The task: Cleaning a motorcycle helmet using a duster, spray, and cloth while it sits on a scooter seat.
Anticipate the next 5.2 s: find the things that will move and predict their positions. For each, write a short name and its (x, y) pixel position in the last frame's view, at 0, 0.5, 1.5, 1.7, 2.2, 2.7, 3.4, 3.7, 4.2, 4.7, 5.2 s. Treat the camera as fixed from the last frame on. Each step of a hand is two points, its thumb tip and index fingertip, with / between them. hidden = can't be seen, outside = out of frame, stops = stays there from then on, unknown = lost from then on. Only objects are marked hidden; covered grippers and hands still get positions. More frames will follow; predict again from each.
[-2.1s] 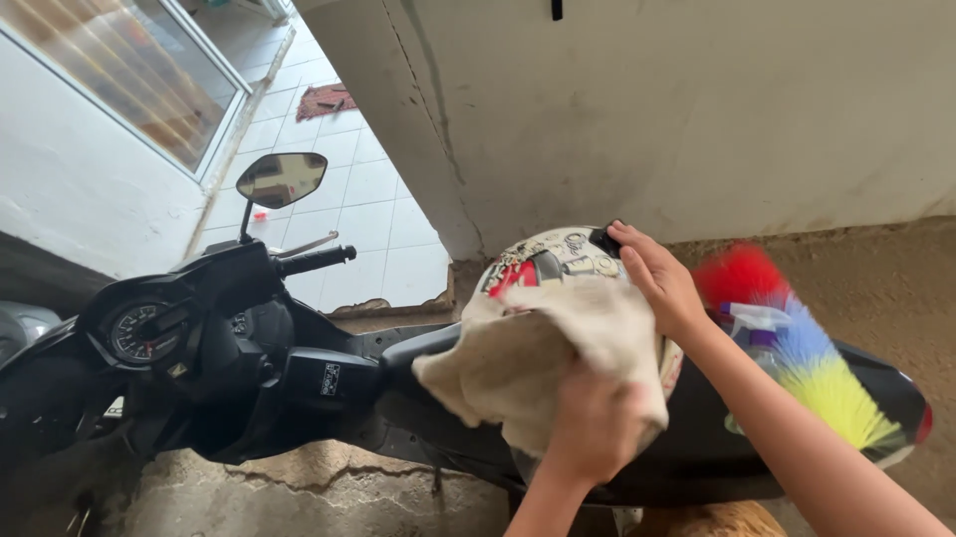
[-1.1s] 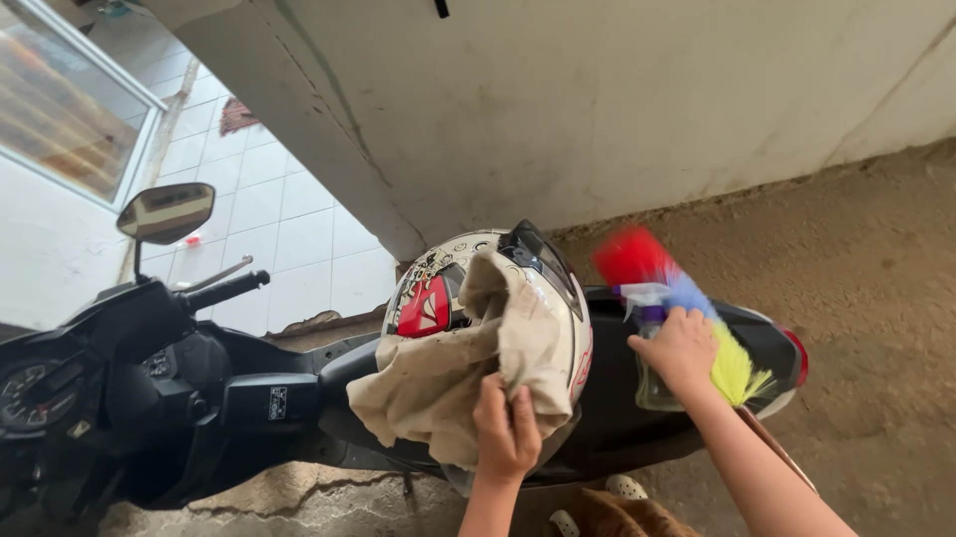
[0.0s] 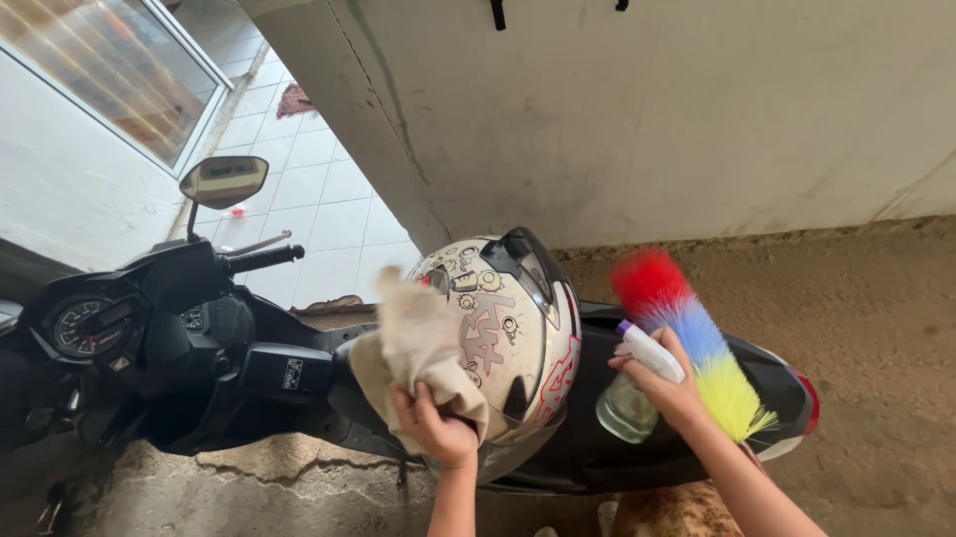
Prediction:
white patterned motorcycle helmet: (485, 336) (494, 335) (503, 322) (504, 321) (505, 322) (487, 311) (489, 313) (499, 321) (493, 320) stops
beige cleaning cloth: (415, 361) (418, 350) (446, 362) (451, 363) (449, 354) (422, 331) (434, 341) (454, 347) (445, 350) (432, 354) (446, 347)
clear spray bottle with purple and white trigger: (635, 388) (605, 382) (554, 343) (574, 335) (631, 374) (641, 390) (635, 373) (637, 373) (640, 356) (632, 361) (632, 361)
left hand: (420, 390)/(415, 372) (417, 376)/(410, 363) (473, 372)/(452, 362) (493, 371)/(467, 363) (482, 350)/(473, 330) (445, 320)/(444, 301) (484, 336)/(492, 326) (511, 345)/(519, 338) (494, 353)/(499, 342) (470, 360)/(472, 337) (561, 341)/(552, 328)
right hand: (628, 361)/(638, 349) (565, 349)/(565, 337) (507, 324)/(498, 302) (533, 298)/(534, 289) (588, 328)/(582, 314) (601, 350)/(597, 340) (623, 320)/(637, 291) (630, 324)/(657, 296) (638, 321)/(680, 300) (548, 233)/(539, 223) (514, 225)/(501, 226)

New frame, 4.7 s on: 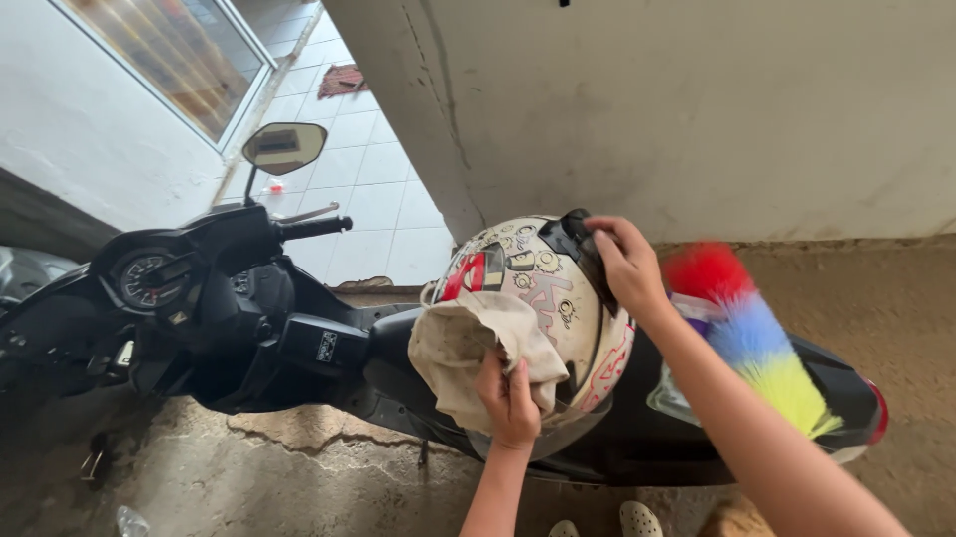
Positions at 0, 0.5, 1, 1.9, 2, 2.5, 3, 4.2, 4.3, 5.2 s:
white patterned motorcycle helmet: (536, 321) (531, 321) (523, 332) (533, 326) (532, 326) (530, 327) (514, 320) (528, 321) (529, 324) (534, 345)
beige cleaning cloth: (478, 352) (488, 345) (457, 313) (461, 296) (450, 331) (437, 318) (489, 355) (497, 318) (506, 342) (450, 322)
left hand: (518, 360)/(519, 337) (610, 347)/(600, 333) (534, 275)/(529, 278) (462, 245)/(465, 251) (451, 258)/(456, 263) (454, 316)/(471, 312) (587, 377)/(581, 344) (577, 349)/(570, 330) (595, 378)/(586, 352) (519, 267)/(507, 245)
right hand: (600, 235)/(590, 224) (563, 225)/(547, 225) (552, 239)/(543, 239) (546, 238)/(535, 238) (545, 237)/(533, 238) (548, 230)/(538, 234) (544, 231)/(531, 233) (557, 223)/(534, 225) (559, 222)/(536, 224) (601, 261)/(580, 258)

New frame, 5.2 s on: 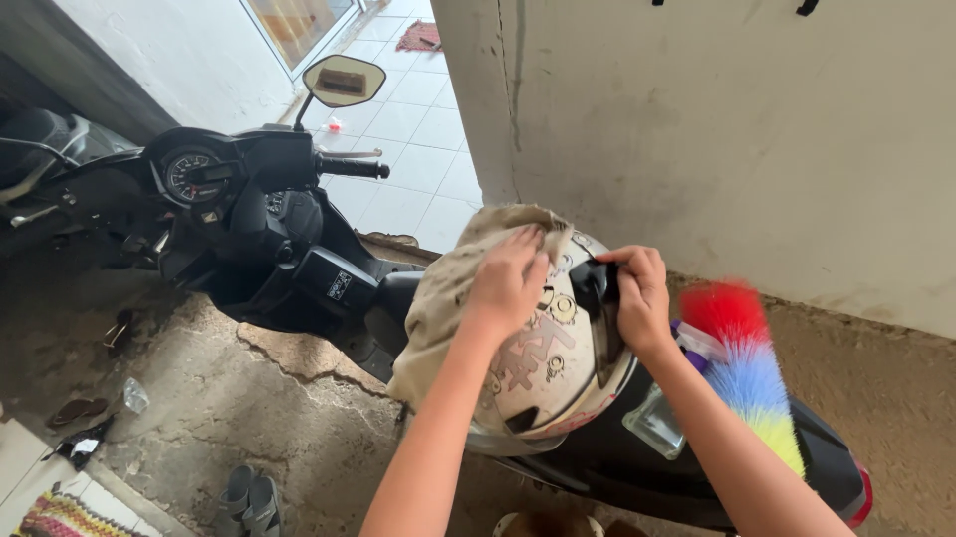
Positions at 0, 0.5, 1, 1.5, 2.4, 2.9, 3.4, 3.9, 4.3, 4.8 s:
white patterned motorcycle helmet: (535, 336) (555, 338) (537, 344) (541, 360) (535, 351) (531, 343) (556, 348) (571, 336) (584, 336) (583, 334)
beige cleaning cloth: (460, 291) (514, 265) (516, 234) (445, 296) (407, 323) (448, 269) (451, 369) (451, 348) (479, 322) (470, 340)
left hand: (541, 255)/(535, 231) (626, 275)/(628, 268) (528, 226)/(529, 240) (460, 295)/(469, 282) (437, 315)/(445, 311) (491, 274)/(500, 266) (436, 310)/(461, 315) (431, 327)/(455, 325) (555, 348)/(560, 318) (528, 371)/(522, 346)
right hand: (625, 271)/(604, 263) (659, 287)/(644, 268) (635, 293)/(612, 289) (620, 284)/(598, 284) (606, 261)/(589, 261) (606, 259)/(592, 259) (625, 264)/(615, 252) (554, 261)/(544, 234) (562, 256)/(557, 227) (557, 253)/(557, 225)

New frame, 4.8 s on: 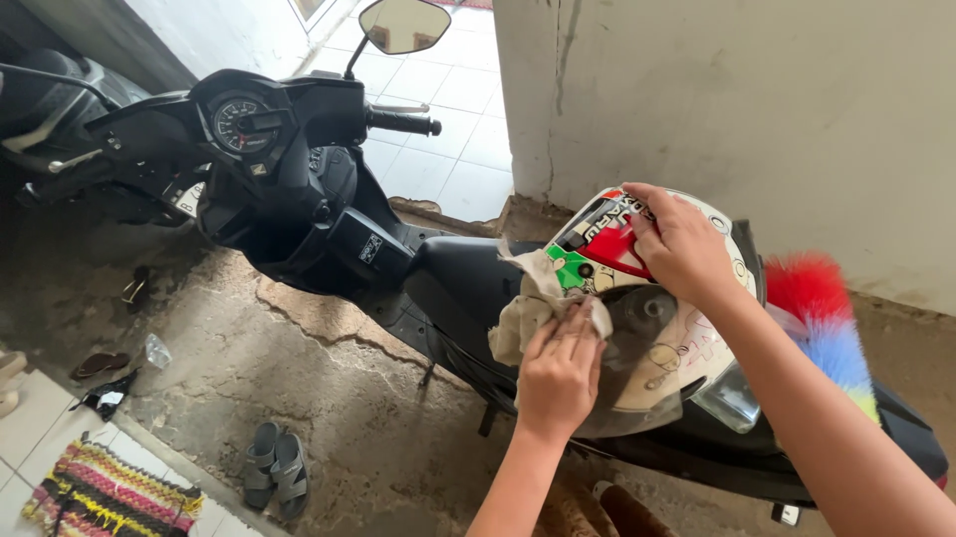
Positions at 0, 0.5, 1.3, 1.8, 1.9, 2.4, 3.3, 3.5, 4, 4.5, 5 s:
white patterned motorcycle helmet: (653, 304) (655, 306) (649, 309) (634, 310) (634, 310) (610, 314) (611, 344) (601, 353) (614, 363) (606, 367) (597, 365)
beige cleaning cloth: (538, 310) (501, 361) (604, 376) (598, 380) (608, 371) (670, 326) (687, 213) (649, 234) (610, 230) (569, 246) (589, 232)
left hand: (603, 342)/(596, 316) (468, 355)/(484, 359) (606, 274)/(592, 243) (608, 237)/(616, 235) (616, 227)/(622, 242) (616, 259)/(554, 209) (645, 341)/(524, 243) (638, 348)/(517, 250) (641, 371)/(522, 272) (600, 382)/(492, 277) (557, 384)/(476, 278)
right hand: (636, 218)/(632, 188) (655, 202)/(653, 179) (706, 204)/(679, 197) (610, 310)/(597, 253) (627, 286)/(619, 260) (775, 224)/(747, 230) (614, 222)/(608, 228) (612, 233)/(613, 242) (602, 240)/(593, 242) (549, 300)/(536, 298) (617, 248)/(607, 247)

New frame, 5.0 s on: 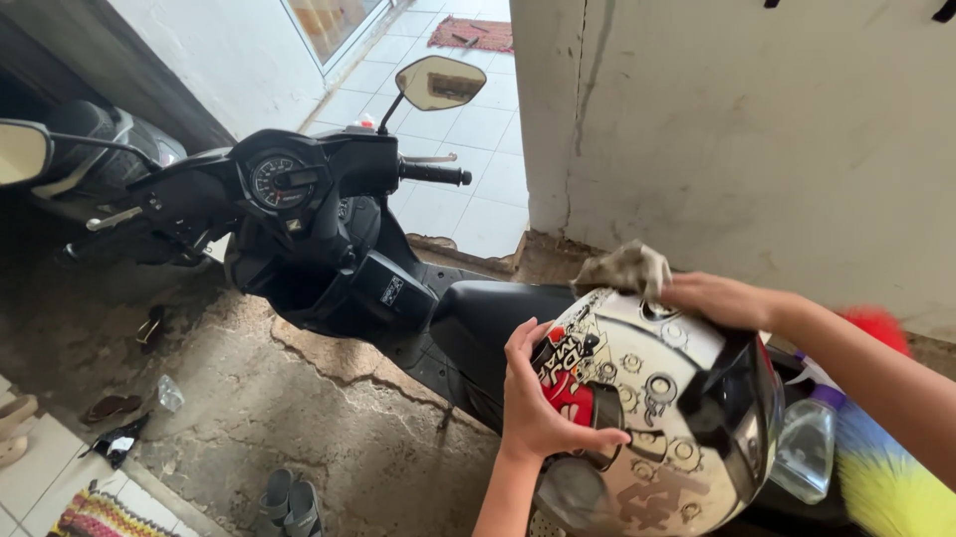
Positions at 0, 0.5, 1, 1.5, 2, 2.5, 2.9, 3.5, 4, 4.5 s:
white patterned motorcycle helmet: (651, 409) (663, 403) (641, 396) (623, 397) (619, 403) (607, 400) (613, 397) (608, 390) (596, 385) (599, 388)
beige cleaning cloth: (630, 273) (648, 301) (702, 287) (676, 303) (696, 298) (679, 323) (743, 324) (764, 360) (741, 416) (700, 384)
left hand: (624, 431)/(530, 319) (640, 394)/(558, 303) (619, 397)/(565, 314) (703, 407)/(588, 307) (672, 401)/(576, 311) (660, 395)/(561, 307) (654, 397)/(557, 307) (652, 394)/(554, 302) (643, 376)/(555, 295) (645, 373)/(556, 294)
right hand: (661, 289)/(647, 287) (692, 387)/(655, 378) (736, 305)/(716, 301) (681, 356)/(670, 347) (711, 314)/(695, 291) (699, 358)/(686, 349) (777, 357)/(772, 347) (793, 363)/(788, 335) (758, 401)/(762, 376) (671, 409)/(666, 346)

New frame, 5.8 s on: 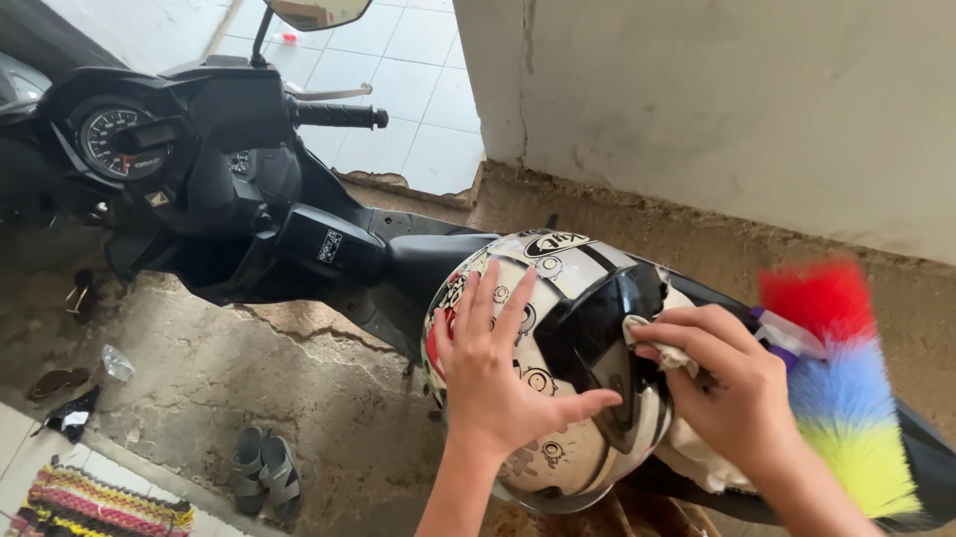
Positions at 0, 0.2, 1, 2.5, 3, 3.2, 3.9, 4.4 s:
white patterned motorcycle helmet: (548, 362) (541, 351) (531, 338) (538, 342) (535, 339) (535, 340) (528, 339) (525, 336)
beige cleaning cloth: (690, 388) (692, 377) (645, 306) (649, 297) (650, 304) (652, 301) (659, 314) (648, 297)
left hand: (614, 398)/(530, 269) (608, 393)/(528, 266) (606, 381)/(528, 264) (616, 386)/(535, 269) (616, 382)/(535, 268) stops
right hand: (663, 359)/(644, 327) (649, 317)/(622, 293) (655, 321)/(622, 289) (645, 306)/(625, 283) (649, 322)/(623, 301) (647, 307)/(632, 286) (622, 388)/(595, 344) (617, 345)/(587, 310)

